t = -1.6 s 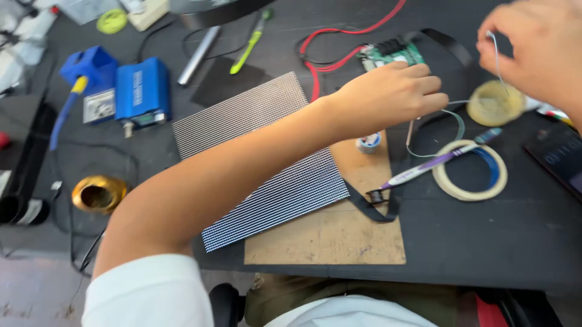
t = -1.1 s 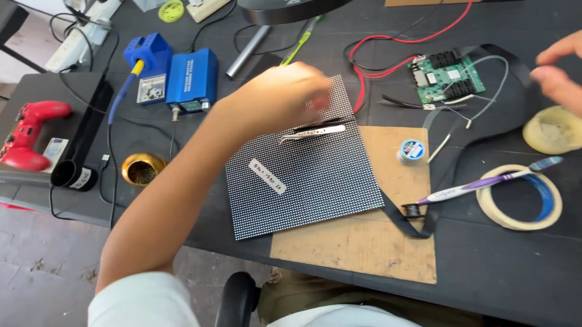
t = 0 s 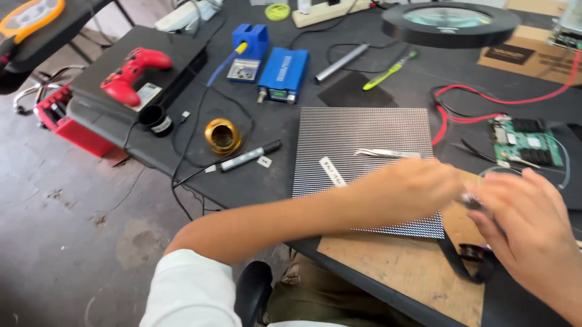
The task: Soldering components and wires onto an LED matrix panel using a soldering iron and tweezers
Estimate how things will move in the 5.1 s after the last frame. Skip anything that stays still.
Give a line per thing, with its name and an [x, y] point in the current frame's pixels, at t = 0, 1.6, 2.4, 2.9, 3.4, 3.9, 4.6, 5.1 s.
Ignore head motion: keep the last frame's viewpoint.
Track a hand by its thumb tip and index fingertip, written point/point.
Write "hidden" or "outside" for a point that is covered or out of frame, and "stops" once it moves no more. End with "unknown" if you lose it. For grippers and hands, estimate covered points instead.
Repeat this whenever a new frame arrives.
yellow and blue soldering iron: [240, 49] [259, 130] [394, 202] [389, 217] [399, 207] stops
black tweezers: [471, 201] [514, 207] [486, 223] [480, 221] [477, 221] [475, 219] [477, 224] [476, 226]
left hand: [441, 189]/[447, 191] [267, 143]/[266, 149] [410, 151]/[411, 154] [399, 184]/[405, 188] [404, 159]/[395, 174] [404, 162]/[402, 179] [405, 167]/[413, 183] [403, 169]/[416, 188]
right hand: [475, 214]/[479, 190] [490, 204]/[475, 200] [457, 213]/[454, 206] [451, 212]/[448, 205] [447, 211]/[446, 205] [444, 209]/[444, 202] [445, 215]/[443, 204] [443, 218]/[442, 205]

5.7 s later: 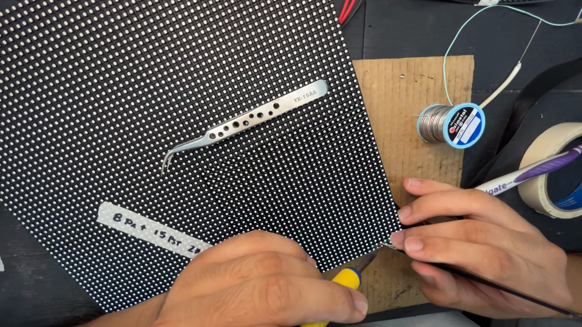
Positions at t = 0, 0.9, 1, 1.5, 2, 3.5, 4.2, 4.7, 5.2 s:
yellow and blue soldering iron: [331, 300] [336, 298] [334, 297] [337, 296] [335, 296] [336, 294] [335, 294] [336, 294] [344, 294]
black tweezers: [486, 281] [486, 280] [485, 279] [483, 275] [481, 277] [478, 277] [479, 274] [474, 288] [472, 294]
left hand: [310, 320]/[354, 303] [322, 318]/[361, 301] [319, 319]/[360, 304] [323, 317]/[360, 301] [316, 323]/[360, 303] [320, 316]/[355, 294] [314, 316]/[353, 298] stops
right hand: [420, 269]/[407, 244] [418, 268]/[408, 242] [418, 266]/[408, 244] [417, 267]/[408, 241] [418, 266]/[409, 242] [415, 265]/[406, 244] [424, 271]/[413, 247] [451, 280]/[435, 252] [448, 277]/[431, 261]

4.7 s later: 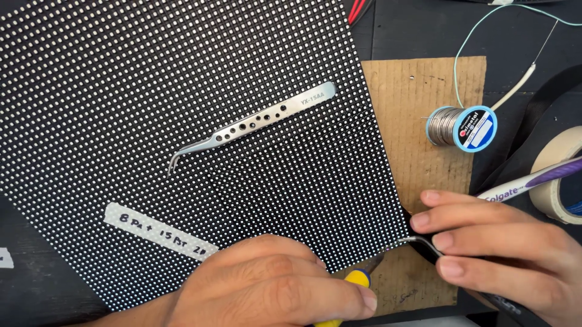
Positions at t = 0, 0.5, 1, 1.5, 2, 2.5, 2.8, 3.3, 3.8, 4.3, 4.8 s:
yellow and blue soldering iron: [344, 298] [351, 298] [350, 296] [351, 294] stops
left hand: [325, 319]/[362, 299] [322, 320]/[362, 297] [324, 319]/[365, 298] [325, 318]/[366, 296] [333, 313]/[371, 291] stops
right hand: [459, 284]/[444, 255] [457, 281]/[440, 265] [454, 277]/[432, 260] stops

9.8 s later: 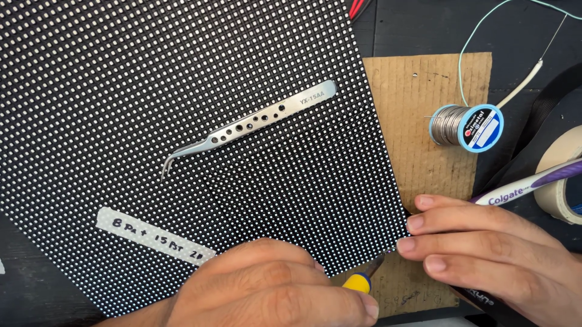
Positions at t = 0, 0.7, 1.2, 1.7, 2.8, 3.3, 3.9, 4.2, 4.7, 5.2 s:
yellow and blue soldering iron: [345, 302] [344, 301] [344, 303] [352, 311] [362, 305] [353, 307] stops
black tweezers: [480, 297] [481, 297] [490, 300] [547, 302] [528, 289] [513, 287] stops
left hand: outside/[367, 302] outside/[366, 302] outside/[366, 304] outside/[370, 311] outside/[378, 308] outside/[366, 309] stops
right hand: [451, 286]/[434, 260] [453, 288]/[435, 262] [455, 294]/[446, 270] [515, 306]/[461, 262] [479, 296]/[457, 271] [464, 288]/[444, 268] [465, 286]/[436, 263] [471, 290]/[446, 269] stops

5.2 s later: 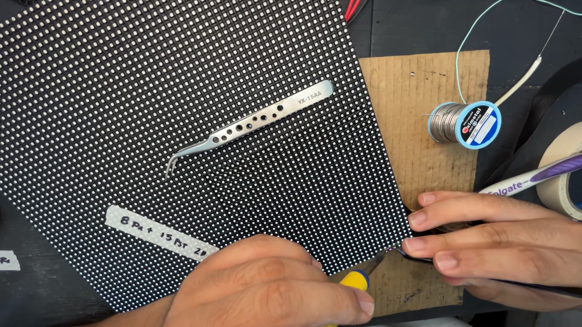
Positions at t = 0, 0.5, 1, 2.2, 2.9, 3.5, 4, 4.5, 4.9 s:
right hand: [466, 287]/[441, 268] [472, 292]/[440, 266] [467, 290]/[437, 266] [468, 290]/[439, 270] [469, 285]/[440, 268] [460, 284]/[432, 264] [460, 283]/[430, 266] [455, 282]/[431, 267] [461, 284]/[434, 267]

